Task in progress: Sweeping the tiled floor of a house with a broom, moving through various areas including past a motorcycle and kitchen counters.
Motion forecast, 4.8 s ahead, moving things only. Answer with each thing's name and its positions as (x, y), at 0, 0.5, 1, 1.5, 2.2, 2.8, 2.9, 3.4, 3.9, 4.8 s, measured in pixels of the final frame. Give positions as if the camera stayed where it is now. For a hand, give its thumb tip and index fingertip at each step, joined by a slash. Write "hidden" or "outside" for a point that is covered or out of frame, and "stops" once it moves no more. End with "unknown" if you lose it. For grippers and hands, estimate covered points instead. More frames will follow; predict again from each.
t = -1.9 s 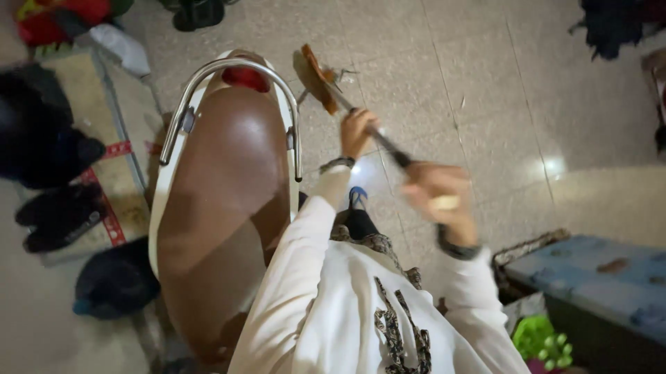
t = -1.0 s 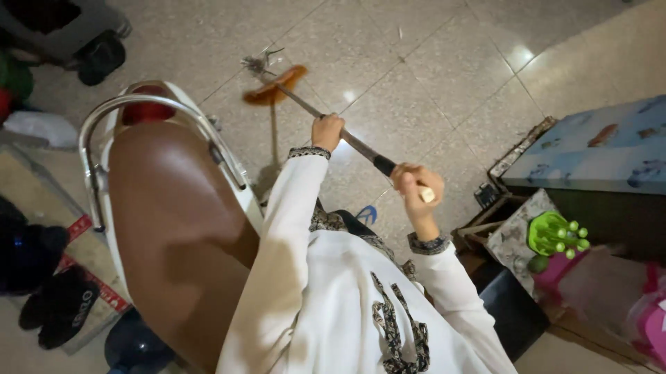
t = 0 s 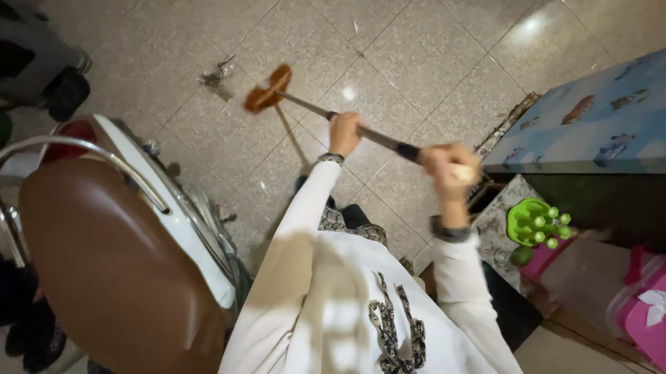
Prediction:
broom with orange bristles and metal handle: (338, 119) (424, 106) (450, 47) (470, 22) outside outside outside outside outside outside
left hand: (366, 127)/(362, 127) (428, 122)/(438, 121) (467, 71)/(472, 65) (459, 44)/(459, 43) outside outside outside outside outside outside
right hand: (439, 152)/(442, 167) (536, 97)/(516, 112) outside outside/(580, 15) outside outside outside outside outside outside

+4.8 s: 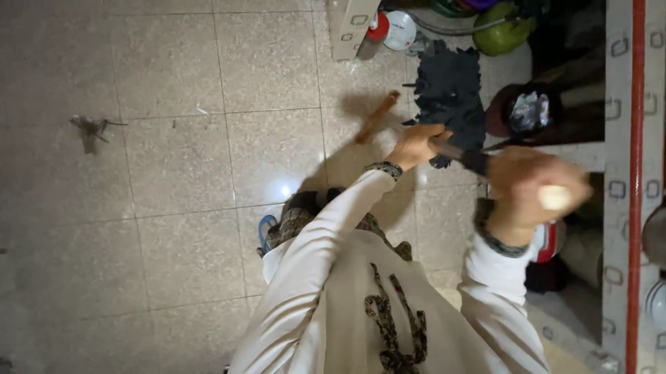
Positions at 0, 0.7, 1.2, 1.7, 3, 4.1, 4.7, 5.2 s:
broom with orange bristles and metal handle: (435, 144) (353, 24) outside outside outside outside outside outside
left hand: (447, 137)/(432, 141) (385, 31)/(385, 32) (341, 9)/outside outside outside outside outside outside
right hand: (529, 185)/(530, 181) outside outside outside outside outside outside outside

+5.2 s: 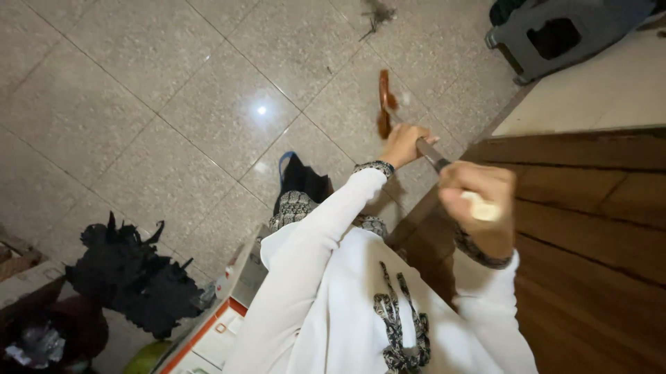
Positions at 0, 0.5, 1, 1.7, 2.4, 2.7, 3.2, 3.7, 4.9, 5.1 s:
broom with orange bristles and metal handle: (419, 143) (291, 90) (364, 45) (391, 15) outside outside outside outside outside outside
clump of dust and debris: (378, 15) (378, 15) (378, 15) (378, 15) (378, 15) (378, 15) outside outside (477, 91) (477, 91)
left hand: (438, 140)/(422, 144) (323, 109)/(320, 107) (400, 68)/(385, 82) (407, 59)/(401, 62) outside (390, 2)/(385, 3) outside outside outside outside
right hand: (450, 193)/(462, 199) (402, 94)/(401, 114) (387, 23)/(388, 39) outside outside outside outside outside outside outside

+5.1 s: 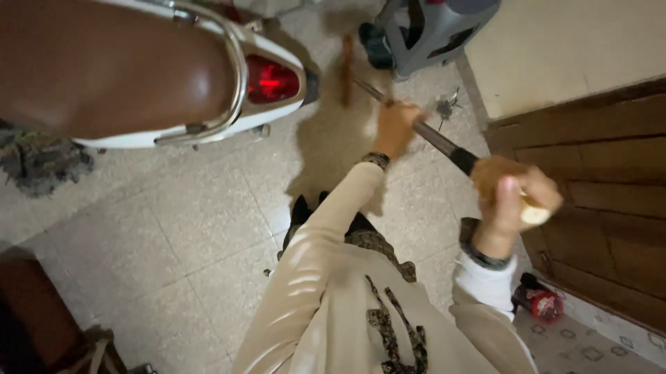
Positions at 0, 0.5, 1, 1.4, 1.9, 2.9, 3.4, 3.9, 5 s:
broom with orange bristles and metal handle: (404, 114) (406, 77) (424, 21) (402, 44) (445, 82) (491, 69) (523, 31) (429, 134) (463, 116)
clump of dust and debris: (446, 107) (446, 107) (446, 107) (446, 107) (446, 107) (446, 107) outside (540, 13) (472, 98)
left hand: (422, 121)/(423, 122) (413, 103)/(418, 85) (436, 59)/(436, 57) (414, 83)/(408, 83) (454, 129)/(444, 124) (484, 114)/(479, 116) (508, 87)/(495, 81) (390, 189)/(400, 196) (405, 159)/(403, 154)
right hand: (502, 178)/(496, 193) (496, 93)/(488, 96) (563, 42)/(551, 60) (484, 40)/(471, 58) (584, 178)/(573, 163) outside (576, 46)/(550, 68) (536, 223)/(558, 238) (507, 61)/(496, 69)

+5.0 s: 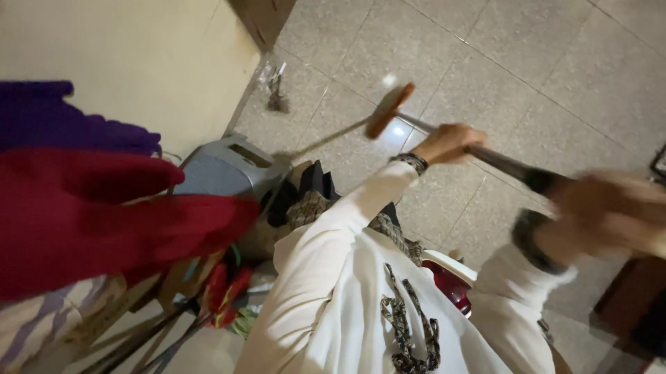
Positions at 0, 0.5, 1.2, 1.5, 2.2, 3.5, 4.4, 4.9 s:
broom with orange bristles and metal handle: (453, 141) (386, 120) (370, 72) outside (344, 47) (392, 179) (419, 275) (362, 235)
clump of dust and debris: (276, 91) (276, 91) (276, 91) (276, 91) (239, 51) (249, 97) stops
left hand: (479, 148)/(472, 152) (412, 119)/(405, 123) (401, 75)/(386, 90) outside/(400, 0) (378, 51)/(365, 65) (415, 183)/(402, 187) (425, 265)/(431, 263) (370, 230)/(376, 224)
right hand: (534, 193)/(535, 194) (525, 204)/(520, 208) (520, 79)/(521, 84) (424, 30)/(432, 42) (487, 13)/(481, 22) unknown

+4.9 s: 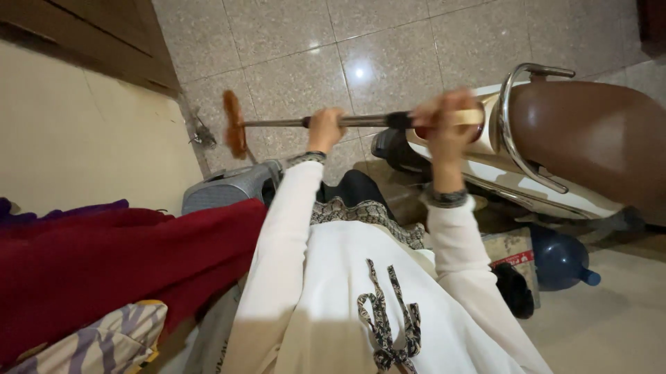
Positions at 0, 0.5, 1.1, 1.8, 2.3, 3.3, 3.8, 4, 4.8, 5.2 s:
broom with orange bristles and metal handle: (327, 122) (377, 122) (351, 57) (249, 31) outside outside outside outside (21, 60) (14, 48)
left hand: (347, 125)/(347, 116) (388, 119)/(387, 115) (380, 58)/(381, 55) (295, 39)/(294, 37) outside outside outside outside (64, 52)/(60, 57) (37, 33)/(23, 51)
right hand: (451, 100)/(444, 103) (459, 124)/(461, 121) (531, 52)/(524, 21) outside outside outside outside outside outside outside

